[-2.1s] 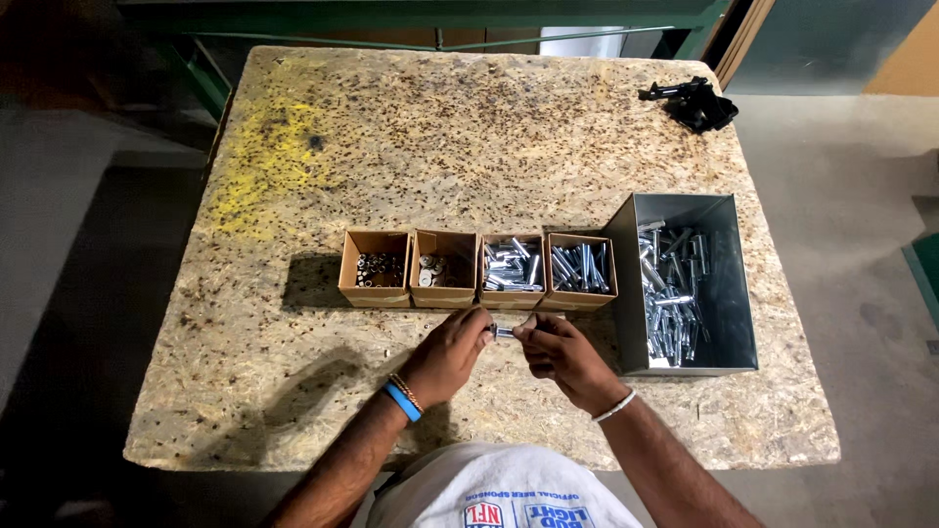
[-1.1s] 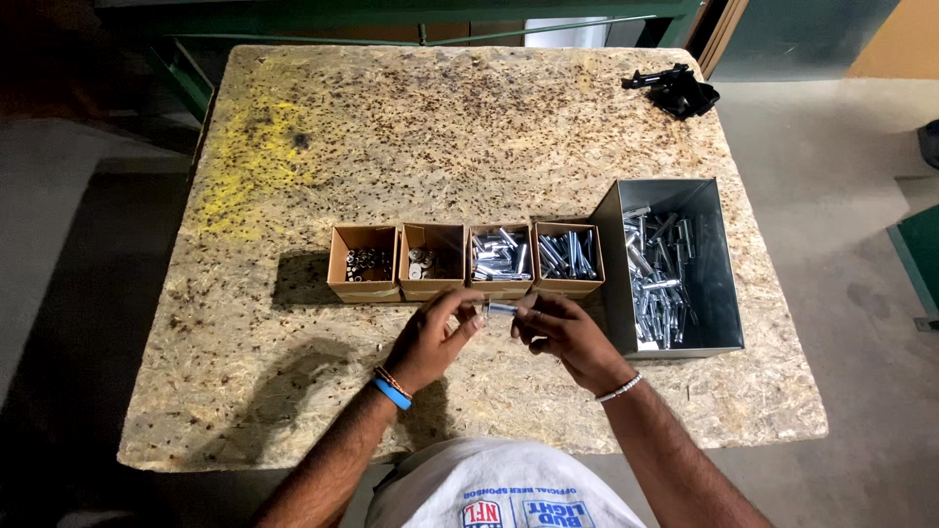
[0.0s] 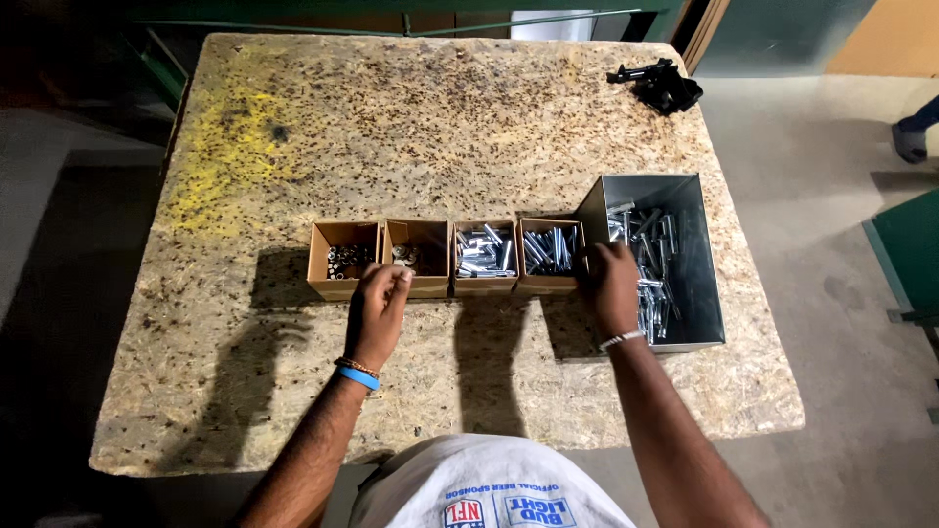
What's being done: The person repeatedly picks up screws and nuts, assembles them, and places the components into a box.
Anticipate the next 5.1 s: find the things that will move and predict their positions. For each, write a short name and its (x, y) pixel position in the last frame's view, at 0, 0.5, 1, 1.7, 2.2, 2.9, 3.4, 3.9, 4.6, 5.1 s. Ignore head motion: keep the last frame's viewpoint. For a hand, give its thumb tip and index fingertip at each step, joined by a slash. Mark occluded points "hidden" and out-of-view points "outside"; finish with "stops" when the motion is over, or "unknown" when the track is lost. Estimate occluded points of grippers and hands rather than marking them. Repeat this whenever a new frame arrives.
silver anchor bolt: hidden hidden hidden (525, 265) (513, 309) (493, 307) (514, 290) (522, 293) (511, 295) (480, 302)
silver metal sleeve: hidden hidden hidden (467, 249) (453, 298) hidden hidden hidden hidden hidden
left hand: (406, 272)/(412, 275) (464, 282)/(457, 275) (500, 232)/(484, 239) (451, 235)/(453, 238) (438, 295)/(441, 285) (442, 304)/(452, 278) (423, 270)/(425, 269) (426, 270)/(424, 270) (453, 265)/(453, 265) (462, 311)/(462, 287)
right hand: (578, 270)/(583, 254) (552, 247)/(563, 240) (544, 247)/(554, 237) (526, 266)/(530, 260) (496, 310)/(497, 302) (505, 302)/(504, 307) (508, 292)/(513, 292) (516, 293)/(520, 293) (503, 295)/(502, 289) (479, 304)/(476, 303)

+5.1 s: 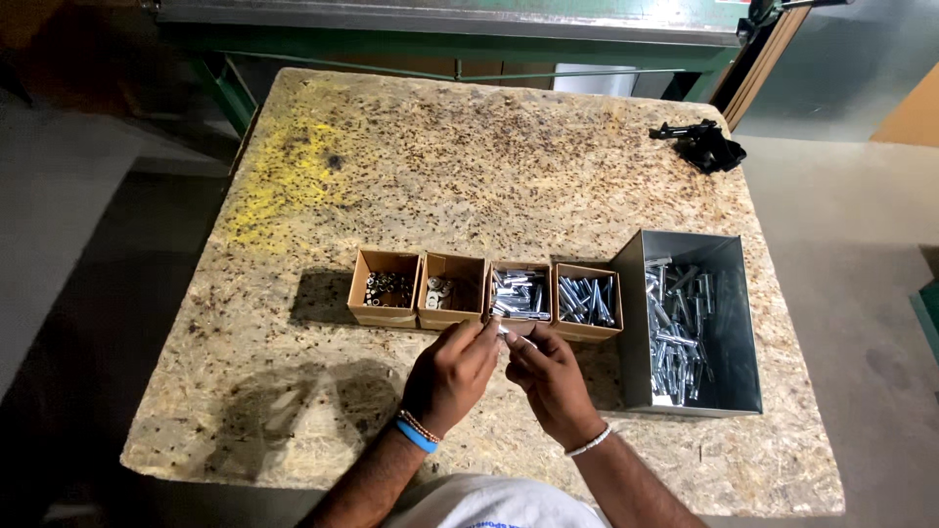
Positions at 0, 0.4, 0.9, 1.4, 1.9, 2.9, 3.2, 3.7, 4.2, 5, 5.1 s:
silver anchor bolt: (514, 337) (511, 331) (514, 330) (521, 331) (524, 330) (512, 350) (521, 353) (530, 352) (528, 352) (521, 365) (528, 375)
left hand: (495, 344)/(497, 320) (415, 279)/(420, 274) (399, 285)/(406, 291) (392, 284)/(400, 291) (388, 282)/(394, 292) (492, 356)/(491, 337) (493, 355)/(501, 337) (501, 360)/(506, 338) (486, 355)/(499, 332) (507, 368)/(500, 372) (509, 379)/(507, 379)
right hand: (511, 339)/(509, 337) (518, 338)/(529, 351) (524, 340)/(528, 346) (527, 338)/(530, 343) (531, 338)/(530, 341) (504, 354)/(505, 353) (513, 361)/(518, 358) (518, 358)/(521, 357) (518, 357)/(523, 354) (528, 363)/(547, 377) (538, 373)/(554, 389)

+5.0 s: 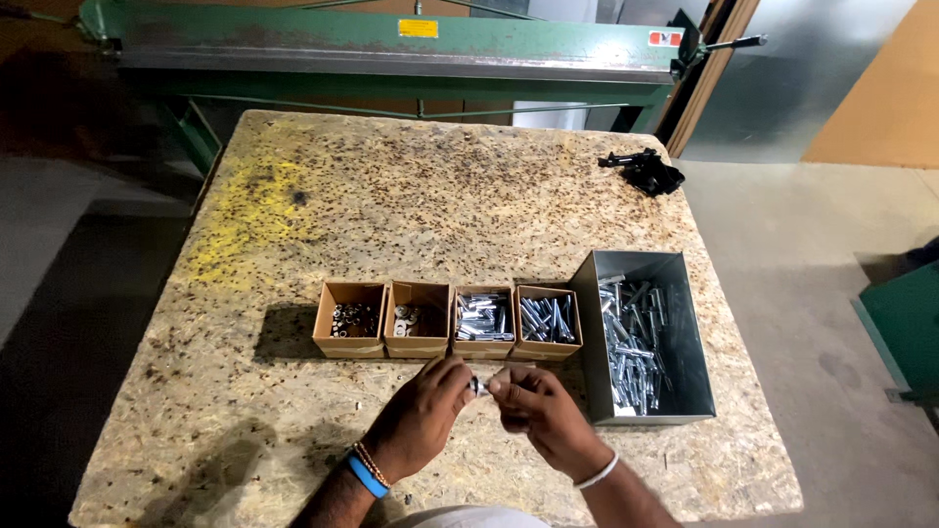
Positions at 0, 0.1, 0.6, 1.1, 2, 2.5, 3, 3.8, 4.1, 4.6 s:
silver anchor bolt: (484, 387) (492, 397) (534, 397) (636, 368) hidden hidden hidden hidden hidden hidden
silver anchor bolt: hidden hidden hidden hidden hidden (555, 326) (509, 317) (492, 329) (476, 333) (499, 327)
silver metal sleeve: hidden hidden hidden hidden hidden (484, 317) (474, 313) (459, 326) hidden hidden
left hand: (471, 392)/(464, 396) (474, 403)/(472, 403) (504, 410)/(519, 389) (496, 406)/(509, 369) (489, 348)/(478, 341) (480, 327)/(485, 322) (488, 322)/(483, 311) (470, 333)/(478, 323) (462, 352)/(473, 322) (414, 328)/(426, 322)
right hand: (491, 385)/(510, 398) (501, 394)/(518, 409) (546, 400)/(536, 410) (632, 370)/(634, 353) (564, 331)/(578, 320) (571, 334)/(556, 328) (508, 318)/(500, 315) (493, 335)/(488, 324) (488, 340)/(493, 310) (497, 327)/(485, 318)

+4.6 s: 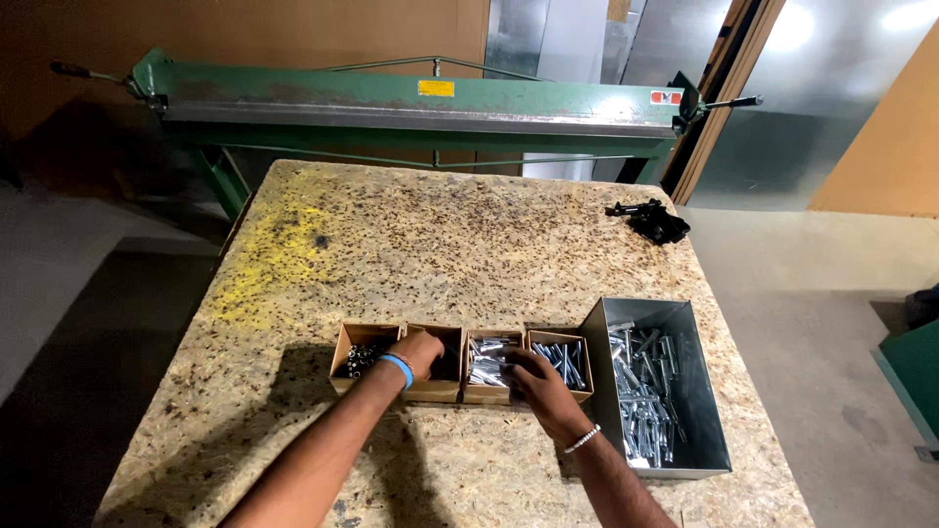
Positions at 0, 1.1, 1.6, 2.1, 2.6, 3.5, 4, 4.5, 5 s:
silver anchor bolt: (509, 367) (511, 368) (503, 370) (491, 368) (484, 366) (465, 366) (469, 368) (470, 371) (479, 371)
left hand: (424, 366)/(436, 360) (428, 360)/(431, 359) (475, 365)/(475, 353) (430, 344)/(431, 334) (374, 359)/(377, 362) (376, 365)/(376, 363) (376, 354)/(377, 360) stops
right hand: (507, 366)/(495, 357) (499, 372)/(500, 360) (492, 370)/(499, 372) (493, 373)/(497, 380) (482, 374)/(483, 376) (470, 372)/(470, 370) (474, 372)/(472, 372) (475, 376)/(474, 375) (481, 375)/(481, 375)

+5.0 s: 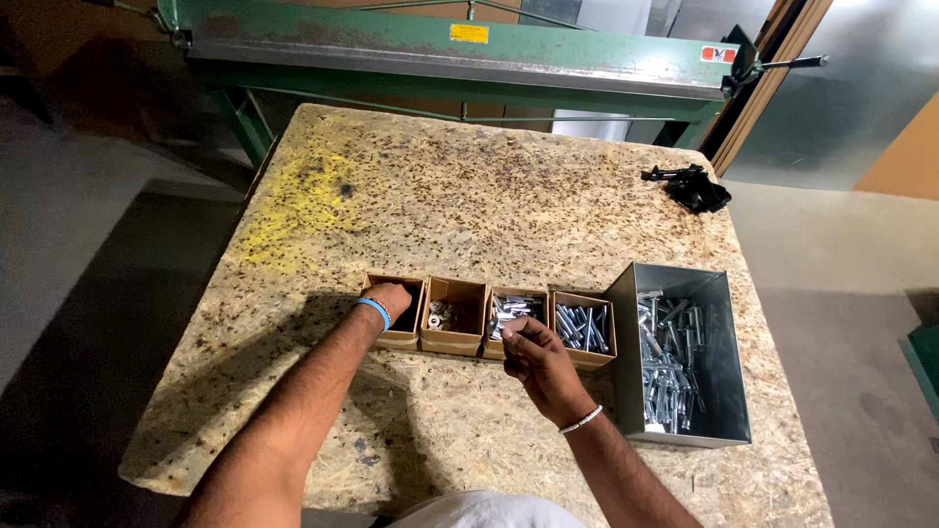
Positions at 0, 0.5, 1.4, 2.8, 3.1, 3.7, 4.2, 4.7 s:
silver anchor bolt: (502, 329) (490, 332) (506, 334) (491, 344) (497, 347) (512, 358) (514, 363) (515, 367)
left hand: (390, 307)/(393, 312) (388, 308)/(391, 311) (395, 302)/(391, 309) (478, 351)/(473, 327) (487, 353)/(489, 337) (489, 357)/(479, 354) (489, 367)/(481, 360) (494, 378)/(494, 360)
right hand: (504, 332)/(503, 332) (494, 336)/(491, 334) (503, 339)/(501, 337) (497, 353)/(498, 357) (503, 358)/(504, 359) (502, 367)/(512, 362) (502, 372)/(512, 368) (508, 373)/(520, 377)

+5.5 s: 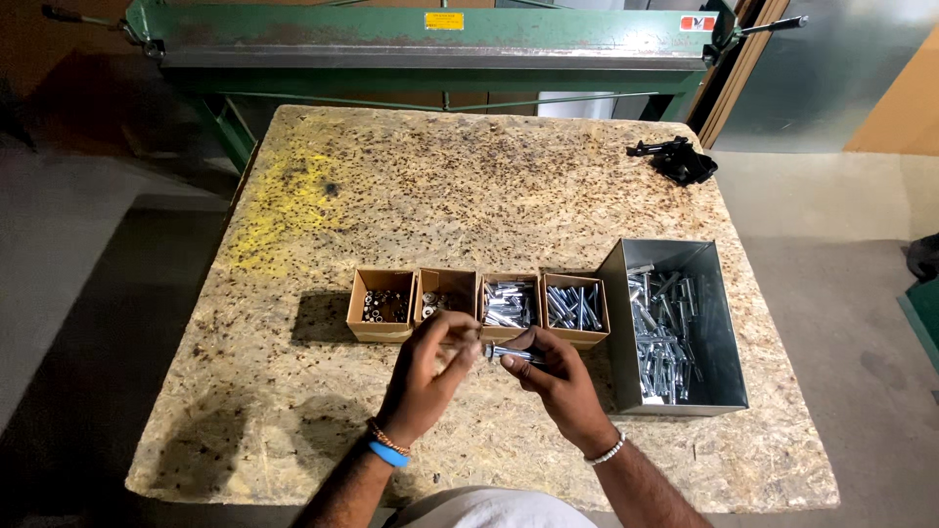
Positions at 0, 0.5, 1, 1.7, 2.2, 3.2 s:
silver anchor bolt: (511, 353) (516, 361) (530, 383) (564, 360) (676, 350) hidden
left hand: (473, 356)/(485, 340) (498, 360)/(490, 368) (524, 386)/(509, 392) (518, 386)/(507, 386) (417, 327)/(395, 322) (357, 279)/(357, 267)
right hand: (503, 362)/(513, 362) (510, 366)/(514, 371) (533, 388)/(537, 402) (577, 372)/(564, 373) (674, 358)/(681, 334) (401, 277)/(394, 259)

